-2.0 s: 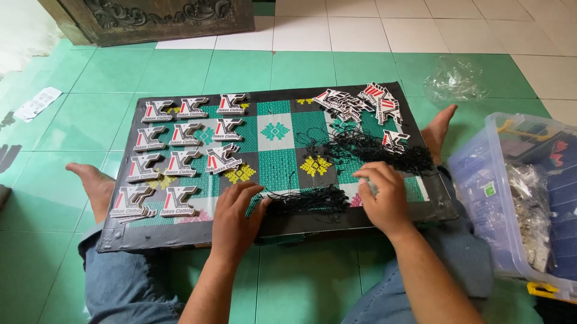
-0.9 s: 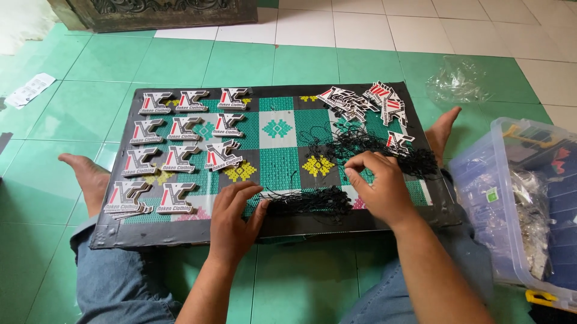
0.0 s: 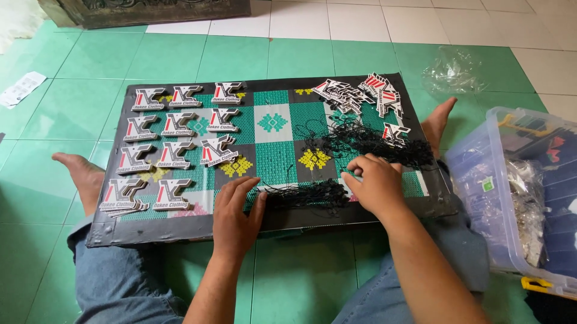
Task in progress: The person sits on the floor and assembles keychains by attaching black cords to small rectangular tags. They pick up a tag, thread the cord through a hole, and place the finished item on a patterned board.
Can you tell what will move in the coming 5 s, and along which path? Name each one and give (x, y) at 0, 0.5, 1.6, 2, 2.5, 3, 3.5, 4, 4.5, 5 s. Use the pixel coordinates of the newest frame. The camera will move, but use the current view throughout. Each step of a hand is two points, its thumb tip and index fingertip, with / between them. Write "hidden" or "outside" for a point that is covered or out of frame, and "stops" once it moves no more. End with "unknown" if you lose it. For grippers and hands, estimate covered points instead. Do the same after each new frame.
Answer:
left hand: (263, 193)/(259, 179) (260, 193)/(258, 181) (263, 192)/(262, 180) (280, 193)/(274, 176) (273, 193)/(278, 187) (267, 191)/(263, 179) (263, 190)/(262, 181) (299, 184)/(278, 146) (271, 194)/(272, 190) (278, 192)/(277, 188)
right hand: (346, 177)/(350, 171) (341, 170)/(343, 171) (355, 162)/(355, 160) (325, 162)/(324, 163) (313, 188)/(308, 190) (339, 175)/(339, 170) (328, 140)/(329, 139) (300, 154)/(297, 153) (329, 185)/(330, 187) (305, 154)/(311, 154)

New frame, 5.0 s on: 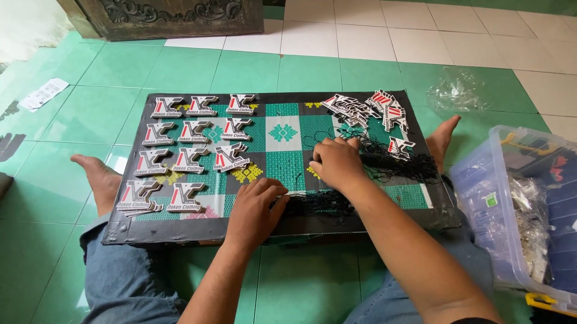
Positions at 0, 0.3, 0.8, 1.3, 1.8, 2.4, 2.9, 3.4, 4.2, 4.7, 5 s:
straightened bundle of black cords: (316, 203) (316, 203) (316, 203) (316, 203) (316, 203) (308, 205) (293, 207) (309, 208) (318, 204) (318, 204) (309, 206)
left hand: (287, 197)/(287, 194) (287, 193)/(288, 189) (316, 183)/(309, 166) (291, 204)/(290, 204) (282, 203)/(280, 192) (293, 216)/(291, 199) (295, 219)/(288, 183) (294, 215)/(293, 206) (293, 214)/(292, 206) (292, 215)/(293, 205) (292, 216)/(291, 192)
right hand: (313, 163)/(319, 163) (313, 139)/(316, 146) (303, 160)/(297, 148) (325, 202)/(322, 205) (309, 180)/(305, 173) (319, 195)/(315, 193) (293, 203)/(291, 196) (309, 195)/(308, 184) (354, 157)/(356, 157) (343, 163)/(339, 162) (309, 221)/(302, 189)

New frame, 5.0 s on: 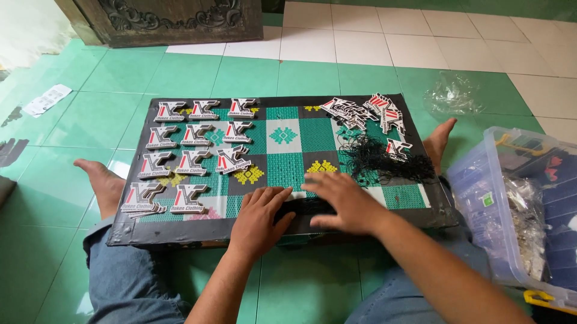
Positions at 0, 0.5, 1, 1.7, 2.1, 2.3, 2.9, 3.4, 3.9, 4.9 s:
straightened bundle of black cords: (308, 205) (316, 197) (312, 194) (320, 191) stops
small stack of logo tags: (398, 150) (398, 150) (398, 150) (398, 150) (398, 150) (398, 150) (398, 150) (398, 147) (402, 139) (417, 204)
left hand: (292, 215)/(291, 192) (302, 199)/(300, 197) (299, 198)/(297, 181) (233, 172)/(231, 147) (234, 180)/(233, 150) (235, 182)/(233, 152) (265, 183)/(258, 155) (259, 182)/(254, 165) (258, 182)/(254, 169) (258, 181)/(254, 170)
right hand: (308, 220)/(301, 189) (335, 200)/(332, 195) (330, 199)/(326, 188) (329, 195)/(330, 186) (329, 195)/(330, 186) (329, 195)/(329, 186) (401, 143)/(399, 132) (404, 152)/(405, 140) (408, 140)/(411, 130) (408, 155)/(414, 140)

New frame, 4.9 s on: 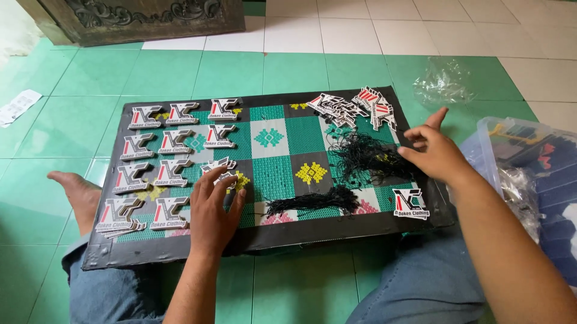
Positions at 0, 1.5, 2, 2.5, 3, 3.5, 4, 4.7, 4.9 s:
loose pile of red-striped logo tags: (375, 105) (371, 101) (374, 97) (366, 95) (371, 98) (368, 97) (366, 95) (373, 97) (371, 96)
right hand: (399, 154)/(405, 136) (367, 120)/(381, 91) (377, 109)/(382, 83) (366, 106)/(370, 83) (366, 113)/(381, 91) (366, 105)/(375, 84) (364, 108)/(369, 84) (372, 110)/(379, 89) (368, 106)/(375, 86)

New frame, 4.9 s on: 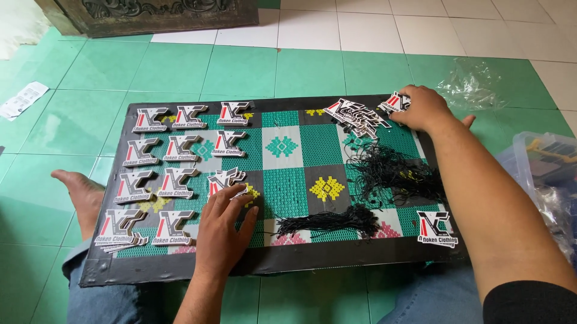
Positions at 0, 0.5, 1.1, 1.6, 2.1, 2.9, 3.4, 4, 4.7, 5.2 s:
loose pile of red-striped logo tags: (395, 104) (399, 110) (397, 116) (405, 119) (411, 126) stops
fanned pile of logo tags: (353, 116) (353, 116) (353, 116) (353, 116) (353, 116) (359, 123) (362, 122) (364, 123) (370, 121) (370, 117)
right hand: (392, 116)/(400, 93) (430, 106)/(406, 77) (410, 119)/(392, 104) (417, 125)/(412, 116) (388, 122)/(350, 97) (379, 116)/(352, 109) (383, 126)/(362, 109) (379, 120)/(364, 113) (379, 128)/(374, 114) (377, 127)/(373, 115)

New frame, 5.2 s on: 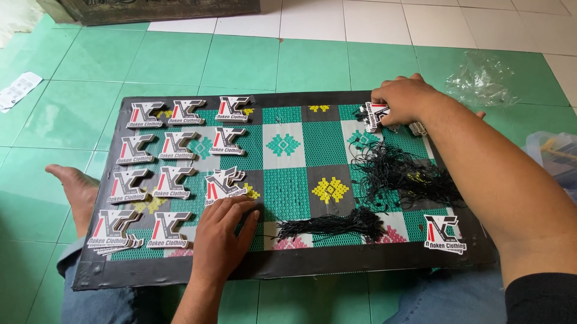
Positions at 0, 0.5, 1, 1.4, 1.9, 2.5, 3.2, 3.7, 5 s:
single black cord: hidden hidden hidden hidden hidden hidden (308, 231) (342, 210) (313, 277)
left hand: (257, 214)/(253, 205) (255, 216)/(252, 204) (254, 219)/(253, 214) (255, 214)/(254, 211) (254, 215)/(252, 214) (256, 217)/(255, 215) (300, 233)/(299, 227) (302, 235)/(296, 236) (220, 192)/(210, 178)
right hand: (384, 125)/(380, 112) (361, 151)/(357, 143) (372, 226)/(366, 218) (333, 245)/(329, 237) (298, 227)/(298, 224) (304, 220)/(303, 222) (303, 230)/(303, 231) (368, 186)/(363, 190) (330, 246)/(323, 244)

